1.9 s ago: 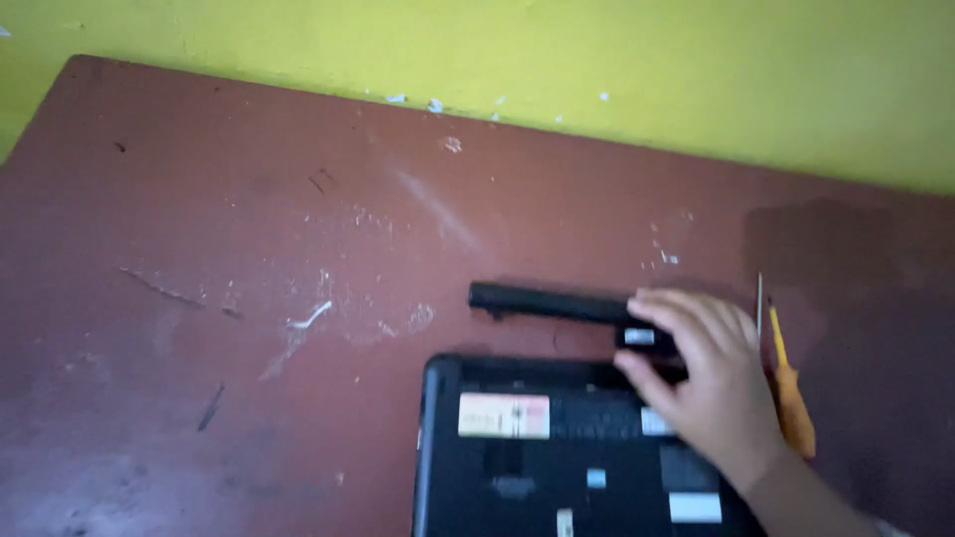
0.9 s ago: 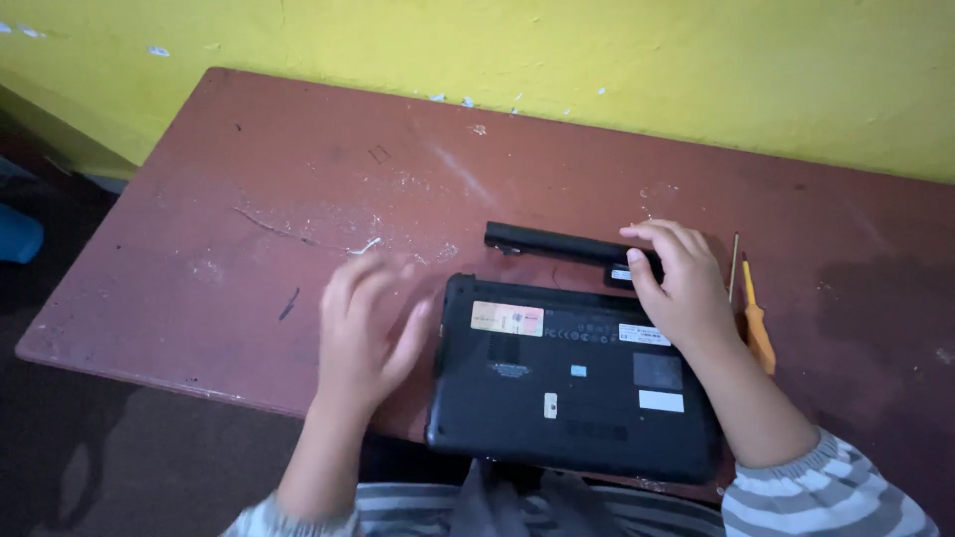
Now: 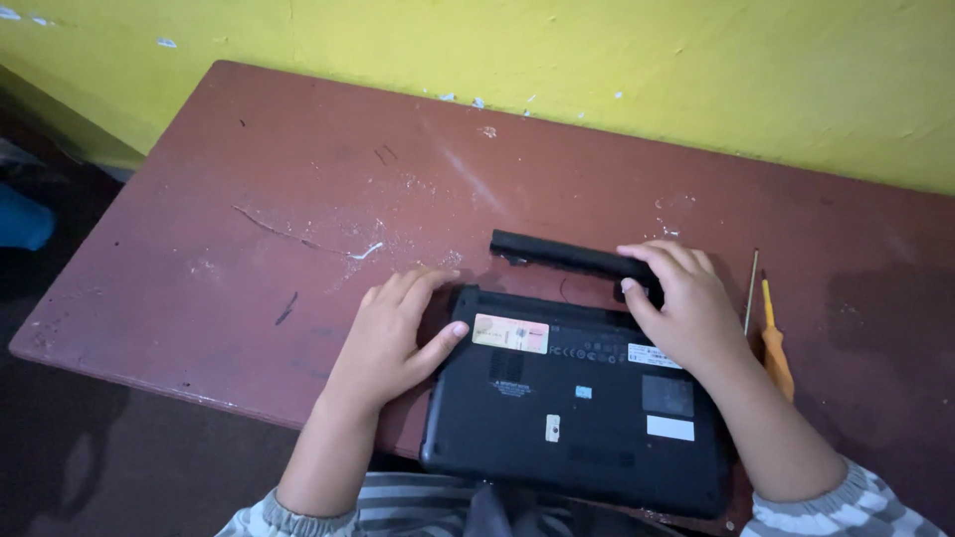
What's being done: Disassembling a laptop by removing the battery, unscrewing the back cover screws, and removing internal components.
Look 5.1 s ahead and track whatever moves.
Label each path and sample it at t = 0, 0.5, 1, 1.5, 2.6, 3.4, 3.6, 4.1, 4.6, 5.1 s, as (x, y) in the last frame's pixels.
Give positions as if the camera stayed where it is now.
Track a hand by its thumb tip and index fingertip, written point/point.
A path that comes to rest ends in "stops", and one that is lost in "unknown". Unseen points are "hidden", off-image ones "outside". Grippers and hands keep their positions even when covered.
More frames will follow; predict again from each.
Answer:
black laptop battery: (582, 260) (586, 264) (579, 261) (585, 268) (583, 262) (580, 262) (585, 263) (506, 220) (290, 263) (295, 269)
left hand: (466, 331)/(459, 278) (545, 265)/(547, 219) (529, 256)/(533, 229) (532, 259)/(533, 232) (524, 257)/(531, 229) (526, 259)/(529, 223) (534, 266)/(532, 230) (450, 230)/(438, 205) (241, 311)/(222, 305) (300, 329)/(245, 306)
right hand: (627, 283)/(623, 252) (633, 282)/(636, 247) (635, 279)/(629, 249) (632, 283)/(629, 254) (658, 273)/(634, 237) (661, 278)/(636, 237) (663, 272)/(643, 233) (705, 258)/(690, 222) (835, 374)/(824, 355) (790, 395)/(803, 358)

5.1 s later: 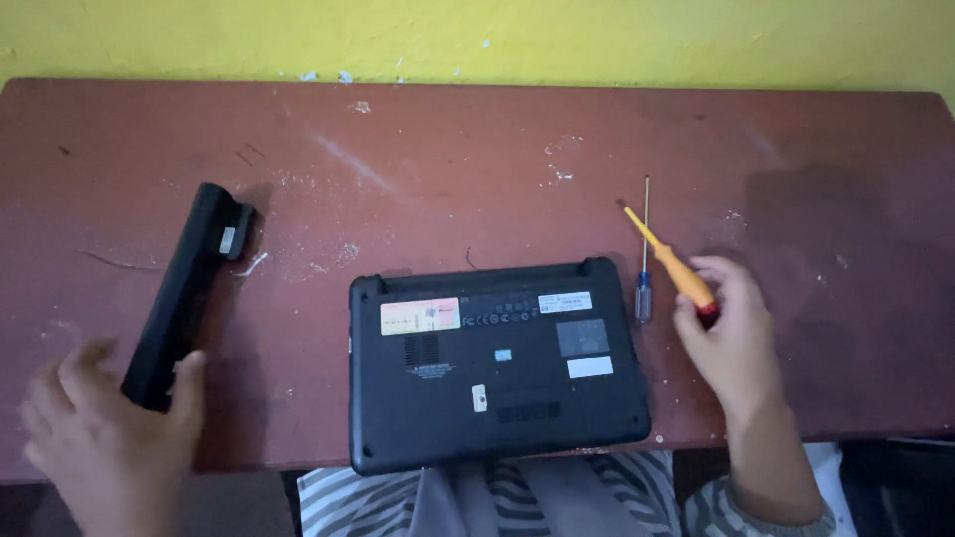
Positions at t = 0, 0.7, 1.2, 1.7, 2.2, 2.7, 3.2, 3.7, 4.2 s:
yellow screwdriver with red cap: (679, 270) (786, 406) (733, 388) (710, 381) (716, 385) (716, 396) (723, 395) (717, 384) (722, 385)
left hand: (191, 357)/(115, 349) (465, 435)/(447, 327) (447, 391)/(440, 332) (445, 388)/(439, 334) stops
right hand: (691, 300)/(697, 264) (856, 440)/(889, 382) (742, 395)/(789, 372) (733, 388)/(727, 362) (758, 392)/(750, 378) (764, 412)/(764, 405) (737, 430)/(769, 397) (759, 405)/(769, 387) (769, 398)/(756, 396)

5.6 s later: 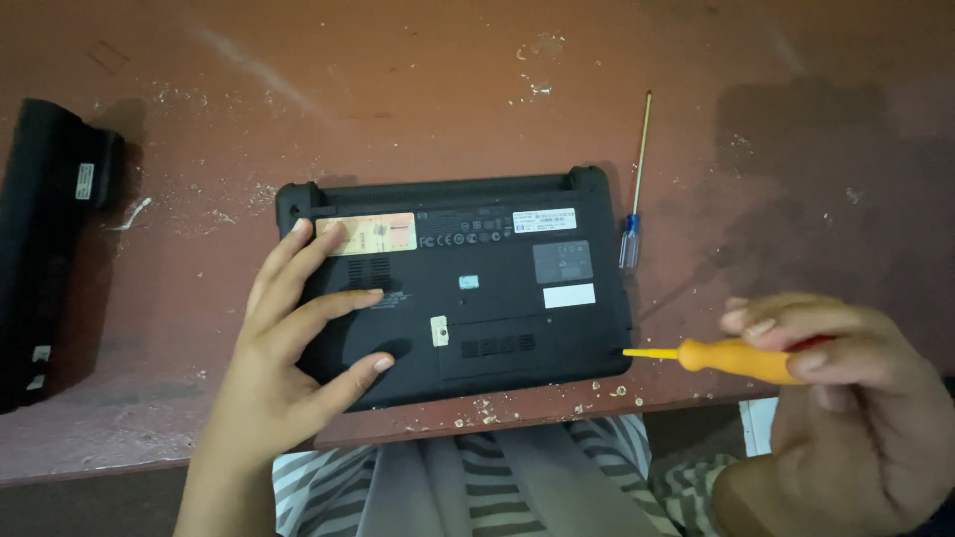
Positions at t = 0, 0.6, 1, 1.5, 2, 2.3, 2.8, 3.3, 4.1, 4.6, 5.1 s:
black laptop battery: (33, 251) (33, 251) (33, 251) (33, 251) (33, 251) (33, 251) (33, 251) (33, 251) (19, 245) outside outside
yellow screwdriver with red cap: (731, 358) (719, 352) (717, 356) (740, 341) (726, 349) (730, 350) (725, 352) (815, 372) (748, 338) (759, 323) (745, 313)
left hand: (386, 355)/(379, 301) (386, 354)/(380, 300) (388, 352)/(381, 299) (389, 352)/(383, 299) (388, 351)/(383, 300) (387, 352)/(382, 300) (384, 354)/(380, 302) (389, 361)/(365, 323) (61, 284)/(44, 279) (56, 283)/(42, 274) (240, 407)/(200, 300)
right hand: (816, 375)/(801, 374) (760, 385)/(790, 372) (759, 396)/(786, 380) (795, 354)/(836, 333) (810, 364)/(814, 357) (787, 368)/(820, 364) (798, 368)/(809, 351) (936, 395)/(920, 344) (841, 346)/(790, 318) (823, 375)/(818, 361) (788, 295)/(738, 267)

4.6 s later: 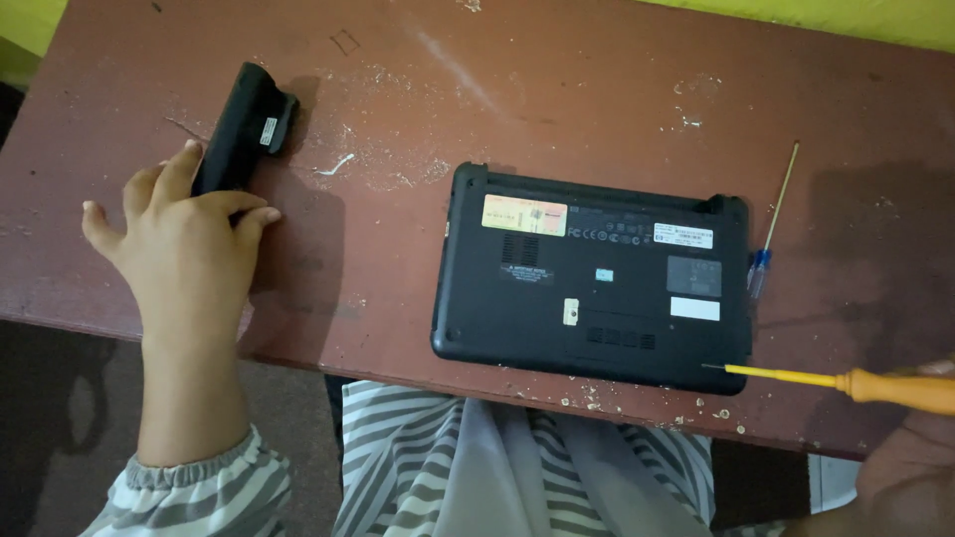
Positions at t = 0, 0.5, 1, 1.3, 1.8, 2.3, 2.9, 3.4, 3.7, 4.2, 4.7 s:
black laptop battery: (227, 167) (213, 182) stops
yellow screwdriver with red cap: (880, 388) (868, 373) (501, 303) (471, 342) (428, 305) (393, 313) (392, 311) (402, 316) (396, 313) (401, 325) (419, 336)
left hand: (263, 213)/(255, 204) (410, 336)/(397, 242) (463, 380)/(452, 251) (457, 381)/(450, 251) (455, 385)/(445, 255) stops
right hand: (954, 452)/(944, 442) (922, 364)/(868, 326) (520, 325)/(553, 273) (470, 395)/(475, 301) (450, 310)/(433, 304) (419, 319)/(409, 333) (405, 350)/(419, 349) (406, 345)/(412, 346) (406, 362)/(418, 356) (388, 366)/(396, 362) (409, 335)/(405, 312)

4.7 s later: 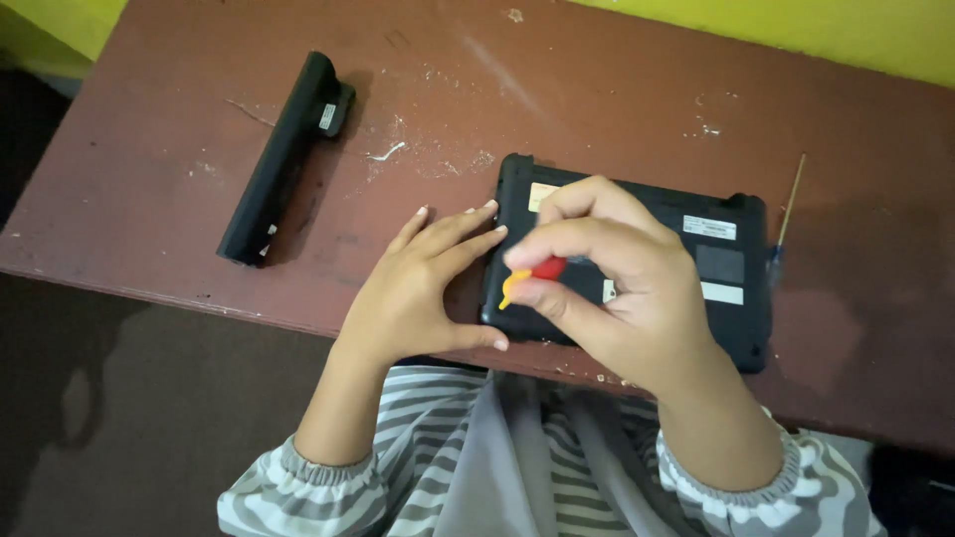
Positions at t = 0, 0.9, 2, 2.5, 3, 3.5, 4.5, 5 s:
yellow screwdriver with red cap: (525, 277) (549, 278) (529, 252) (532, 260) (567, 245) (543, 264) (538, 259) (529, 268)
right hand: (516, 276)/(513, 256) (565, 274)/(516, 251) (545, 254)/(515, 233) (540, 266)/(509, 238) (589, 248)/(580, 214) (537, 270)/(537, 232) (560, 250)/(524, 240) (537, 279)/(517, 251)

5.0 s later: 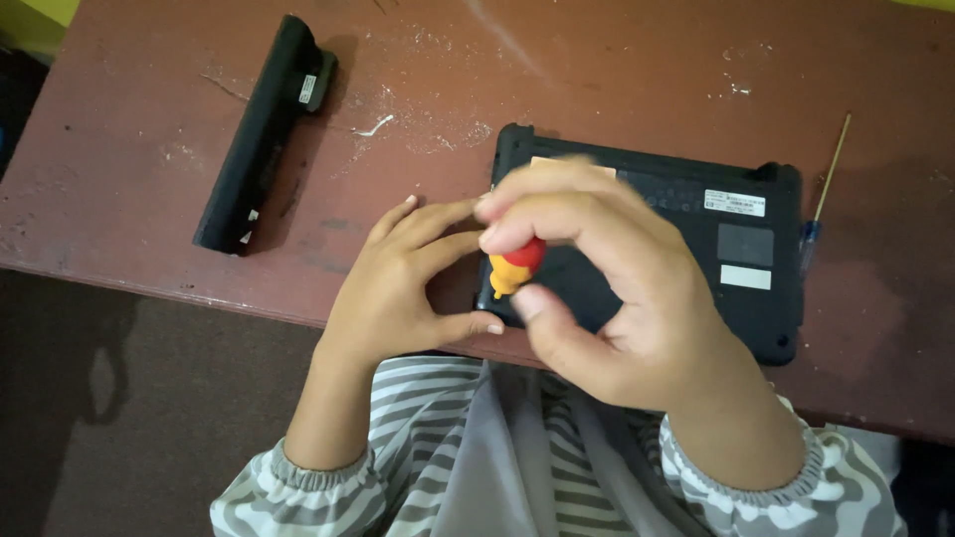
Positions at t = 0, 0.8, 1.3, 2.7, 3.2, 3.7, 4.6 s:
yellow screwdriver with red cap: (512, 265) (563, 234) (792, 232) (912, 271) (870, 275) (886, 267) (889, 255)
left hand: (508, 327)/(502, 233) (494, 308)/(495, 267) (326, 171)/(323, 172) (640, 334)/(632, 286) (639, 416)/(659, 400) (689, 465)/(671, 483) (552, 285)/(538, 191)
right hand: (523, 278)/(497, 246) (595, 222)/(588, 198) (881, 238)/(923, 203) outside/(930, 260) (820, 272)/(890, 245) (864, 260)/(902, 238) outside/(914, 259)

